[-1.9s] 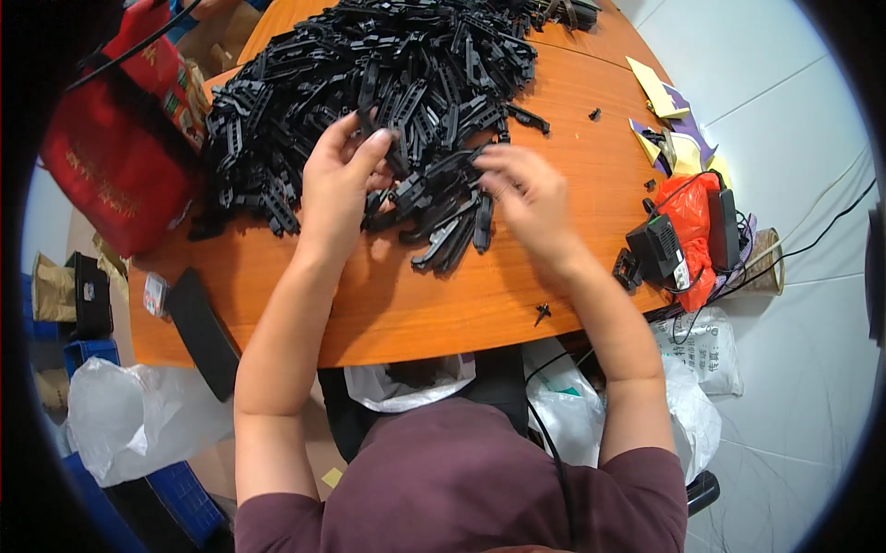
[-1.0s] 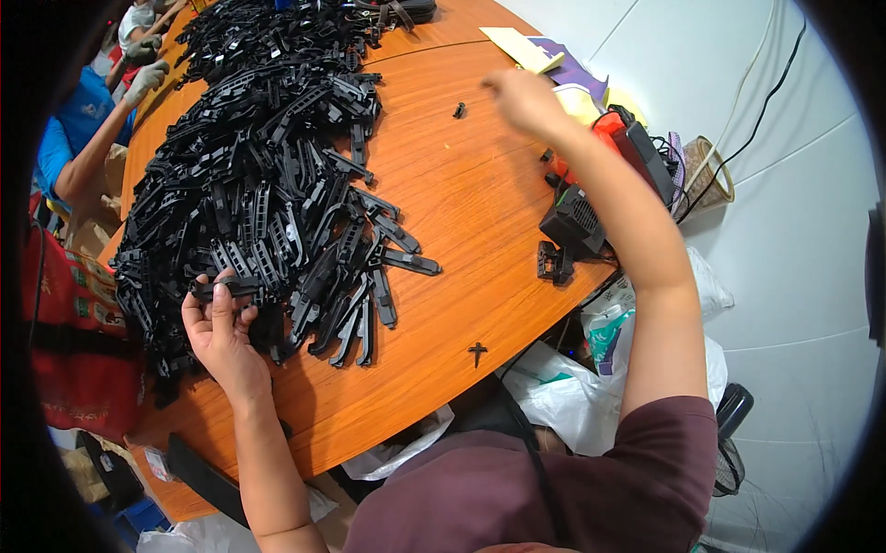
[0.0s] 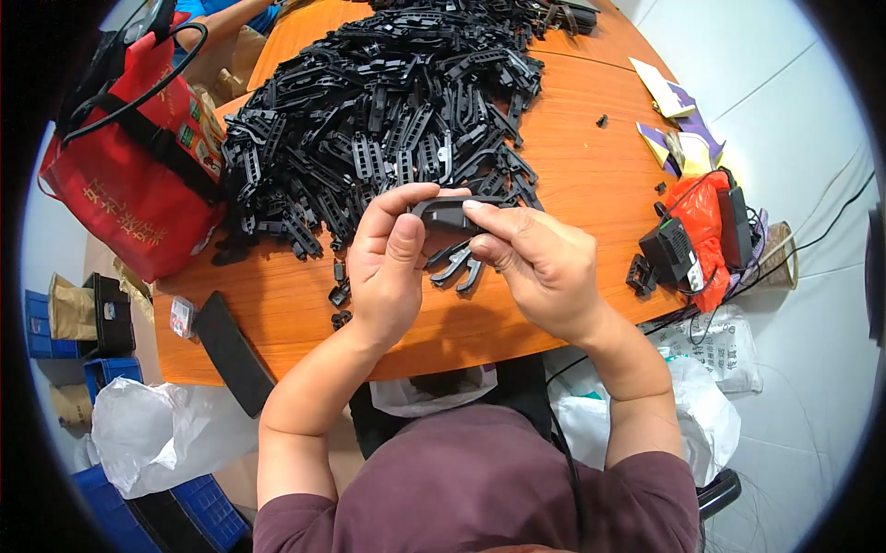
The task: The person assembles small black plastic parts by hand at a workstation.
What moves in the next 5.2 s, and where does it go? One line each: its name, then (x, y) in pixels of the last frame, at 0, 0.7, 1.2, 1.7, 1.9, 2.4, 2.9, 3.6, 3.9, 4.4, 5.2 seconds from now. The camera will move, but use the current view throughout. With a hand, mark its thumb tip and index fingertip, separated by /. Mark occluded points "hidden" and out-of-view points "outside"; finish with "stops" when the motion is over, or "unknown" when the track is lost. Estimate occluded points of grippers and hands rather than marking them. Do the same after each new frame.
long black plastic lever: (450, 209) (462, 288) (449, 368) hidden hidden hidden hidden hidden hidden hidden hidden
small black plastic clip: (451, 220) (491, 292) (463, 378) hidden hidden hidden hidden hidden hidden hidden hidden
small black plastic clip: hidden hidden hidden hidden hidden hidden hidden hidden (635, 165) (579, 228) (547, 293)
long black plastic lever: (530, 198) (530, 198) (530, 198) (530, 198) (530, 198) (530, 198) (530, 198) (530, 198) (530, 198) (542, 197) (535, 272)
left hand: (403, 217)/(431, 183) (475, 315)/(460, 260) (450, 386)/(456, 337) (442, 272)/(438, 229) (516, 255)/(530, 210) (498, 255)/(510, 215) (499, 258)/(508, 220) (497, 255)/(508, 219) (491, 251)/(500, 225) (526, 199)/(522, 192) (513, 304)/(527, 260)
right hand: (476, 245)/(472, 209) (485, 301)/(509, 259) (461, 394)/(475, 359) (465, 392)/(466, 374) (515, 313)/(520, 297) (690, 174)/(688, 172) (686, 155)/(687, 154) (666, 216)/(676, 201) (628, 173)/(637, 166) (597, 222)/(581, 212) (537, 303)/(563, 269)

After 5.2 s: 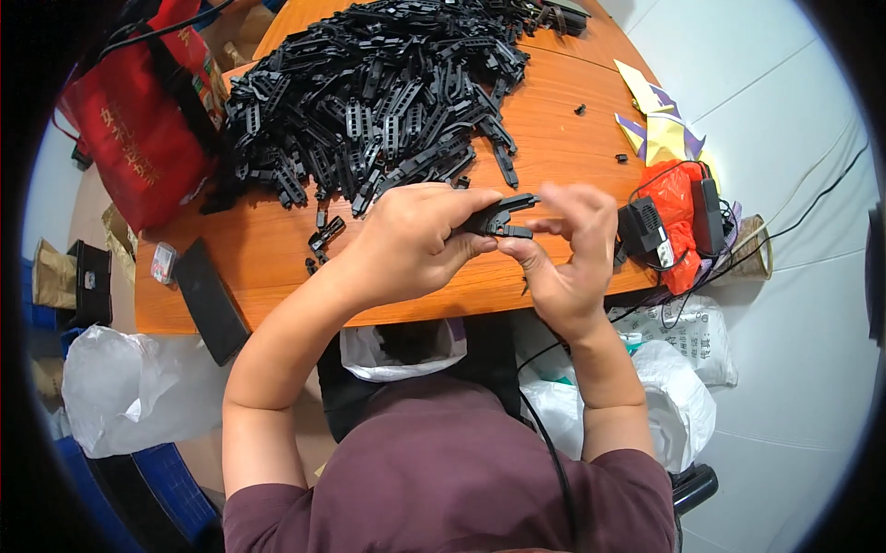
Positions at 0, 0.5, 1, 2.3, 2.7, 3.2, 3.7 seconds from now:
small black plastic clip: (512, 231) (478, 278) (432, 338) hidden hidden hidden hidden
long black plastic lever: (501, 210) (458, 268) (421, 337) hidden hidden hidden hidden
small black plastic clip: hidden hidden hidden hidden (506, 72) (492, 82) (526, 90)
long black plastic lever: hidden hidden hidden hidden (535, 183) (539, 215) (539, 215)
left hand: (481, 244)/(494, 200) (451, 296)/(458, 220) (380, 313)/(367, 267) (310, 181)/(310, 166) (331, 179)/(330, 167) (335, 184)/(339, 172) (437, 238)/(428, 230)
right hand: (503, 241)/(527, 203) (473, 294)/(483, 253) (435, 349)/(438, 329) (484, 31)/(484, 46) (498, 90)/(486, 101) (492, 87)/(509, 88) (535, 105)/(536, 100)

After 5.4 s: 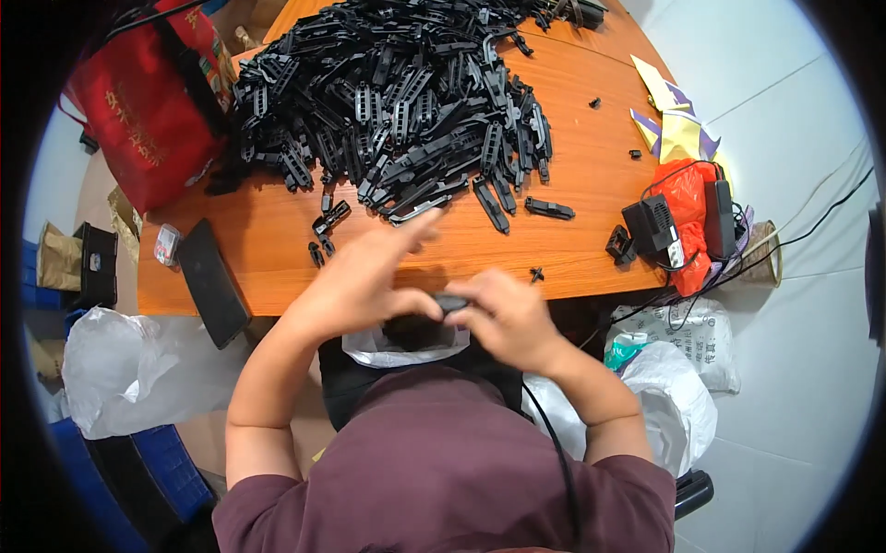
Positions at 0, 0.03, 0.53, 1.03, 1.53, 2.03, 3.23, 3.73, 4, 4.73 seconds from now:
long black plastic lever: hidden hidden (423, 226) (427, 208) (477, 242) (471, 246) hidden hidden hidden hidden
small black plastic clip: hidden hidden hidden (544, 168) (462, 264) (488, 263) hidden hidden hidden hidden
left hand: (436, 285)/(440, 234) (425, 270)/(426, 224) (407, 229)/(405, 221) (424, 221)/(424, 207) (462, 244)/(470, 235) (464, 282)/(475, 231) (398, 200)/(404, 196) (412, 209)/(409, 192) (415, 202)/(413, 181) (420, 212)/(424, 186)
right hand: (455, 311)/(456, 282) (446, 320)/(446, 292) (439, 323)/(443, 290) (545, 189)/(550, 183) (489, 278)/(478, 249) (491, 270)/(504, 226) (534, 178)/(531, 150) (552, 62)/(546, 58) (524, 44)/(528, 37) (529, 80)/(512, 62)

